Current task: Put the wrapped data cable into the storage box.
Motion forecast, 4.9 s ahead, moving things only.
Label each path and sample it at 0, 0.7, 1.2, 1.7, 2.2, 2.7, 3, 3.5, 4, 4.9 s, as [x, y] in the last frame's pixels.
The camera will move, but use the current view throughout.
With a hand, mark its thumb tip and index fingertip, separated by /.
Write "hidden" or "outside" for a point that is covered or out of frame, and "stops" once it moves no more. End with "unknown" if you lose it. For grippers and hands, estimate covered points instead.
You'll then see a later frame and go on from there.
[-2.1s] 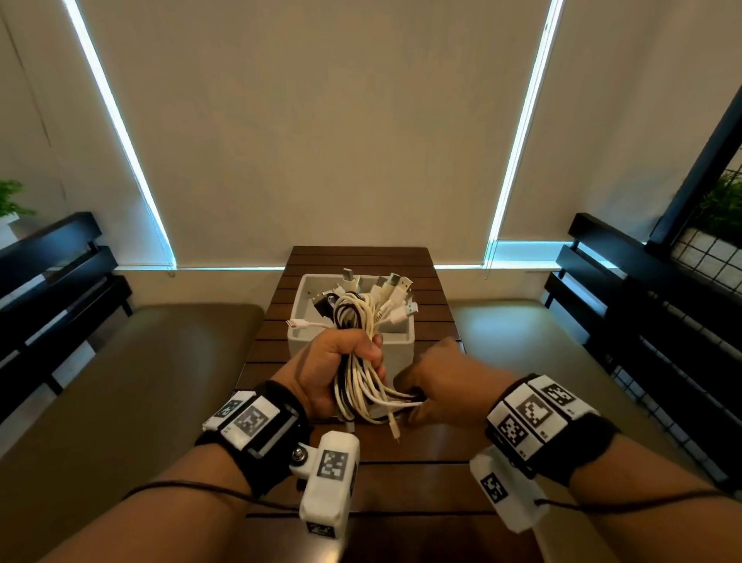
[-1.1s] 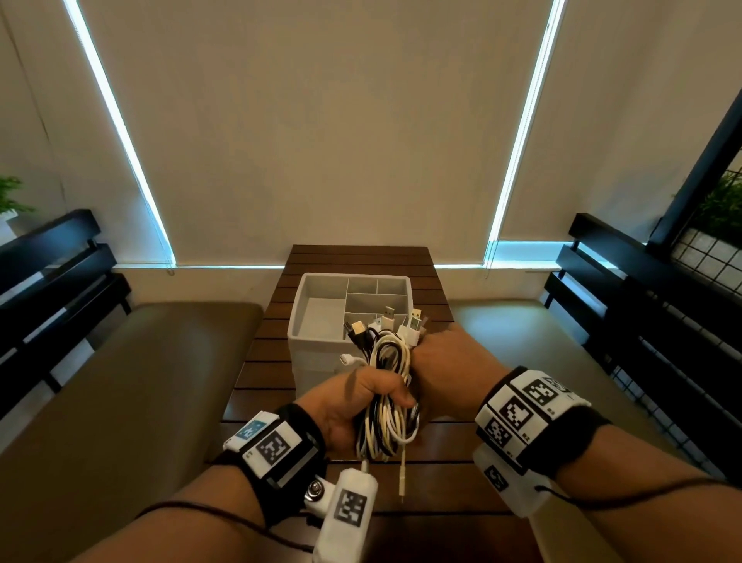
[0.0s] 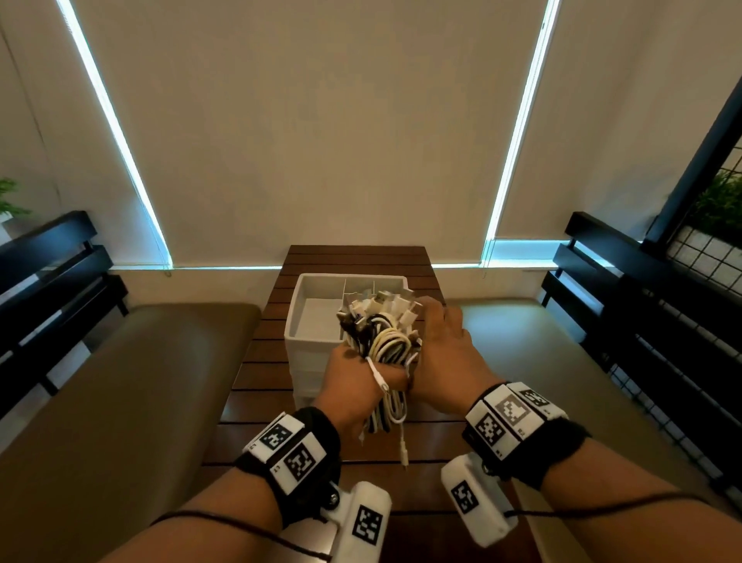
bundle of white and black data cables: [383, 354] [373, 390] [353, 368] [342, 366] [358, 374] [357, 376] [350, 370] [355, 364] [347, 361] [364, 383]
left hand: [408, 380]/[410, 351] [396, 412]/[406, 409] [386, 373]/[396, 379] [367, 370]/[366, 356] [394, 383]/[396, 373] [372, 395]/[360, 391] [384, 390]/[394, 377] [383, 352]/[396, 353] [380, 368]/[380, 370] [395, 407]/[393, 389]
right hand: [390, 382]/[409, 304] [396, 343]/[404, 342] [373, 378]/[388, 365] [396, 411]/[392, 401] [392, 399]/[392, 404] [331, 402]/[319, 353] [355, 359]/[358, 356] [380, 365]/[382, 366] [375, 386]/[383, 368] [379, 363]/[389, 368]

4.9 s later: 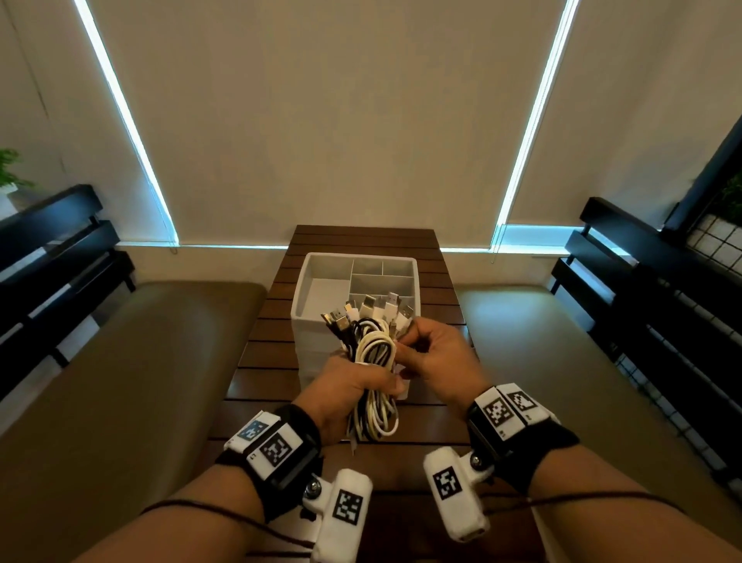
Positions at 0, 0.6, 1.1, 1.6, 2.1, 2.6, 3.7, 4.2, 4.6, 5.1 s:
bundle of white and black data cables: [372, 364] [349, 363] [296, 365] [309, 388] [303, 424] [299, 433] [348, 372] [354, 439] [358, 440] [359, 447]
white storage box with divided top: [356, 305] [356, 305] [356, 305] [352, 321] [344, 355] [343, 356] [346, 345] [347, 350] stops
translucent plastic drawer: hidden hidden [331, 325] [331, 325] [331, 325] [340, 417] [340, 453] stops
left hand: [403, 390]/[402, 372] [374, 384]/[372, 373] [325, 359]/[322, 363] [337, 375]/[337, 378] [330, 398]/[329, 407] [325, 404]/[323, 412] [339, 406]/[341, 377] [333, 455]/[346, 415] [338, 461]/[349, 409] [347, 467]/[359, 424]
right hand: [388, 345]/[398, 350] [373, 302]/[374, 310] [400, 271]/[421, 285] [410, 314]/[405, 304] [409, 346]/[408, 335] [410, 345]/[408, 333] [407, 344]/[408, 329] [409, 342]/[410, 330] [344, 412]/[348, 362] [343, 421]/[361, 388]

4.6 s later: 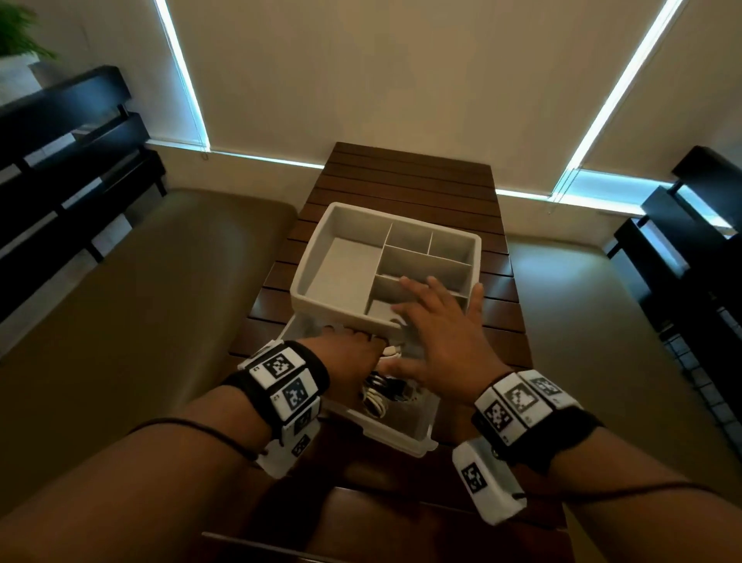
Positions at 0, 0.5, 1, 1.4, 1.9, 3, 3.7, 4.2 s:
bundle of white and black data cables: [386, 383] [387, 391] [372, 381] [375, 370] [365, 358] hidden hidden hidden
white storage box with divided top: [387, 282] [387, 285] [385, 285] [384, 284] [381, 290] [388, 306] [399, 282] [411, 227]
translucent plastic drawer: [371, 400] [371, 400] [371, 400] [370, 393] [373, 372] [376, 362] [388, 334] [403, 265]
left hand: [363, 402]/[380, 349] [372, 409]/[389, 367] [356, 441]/[359, 387] [333, 408]/[360, 381] [338, 388]/[340, 374] [317, 359]/[308, 316] [319, 286]/[316, 259] [348, 223]/[347, 199]
right hand: [379, 354]/[388, 299] [376, 364]/[398, 330] [379, 357]/[398, 331] [393, 344]/[400, 336] [383, 359]/[399, 335] [442, 383]/[460, 350] [479, 318]/[478, 294] [477, 247]/[477, 235]

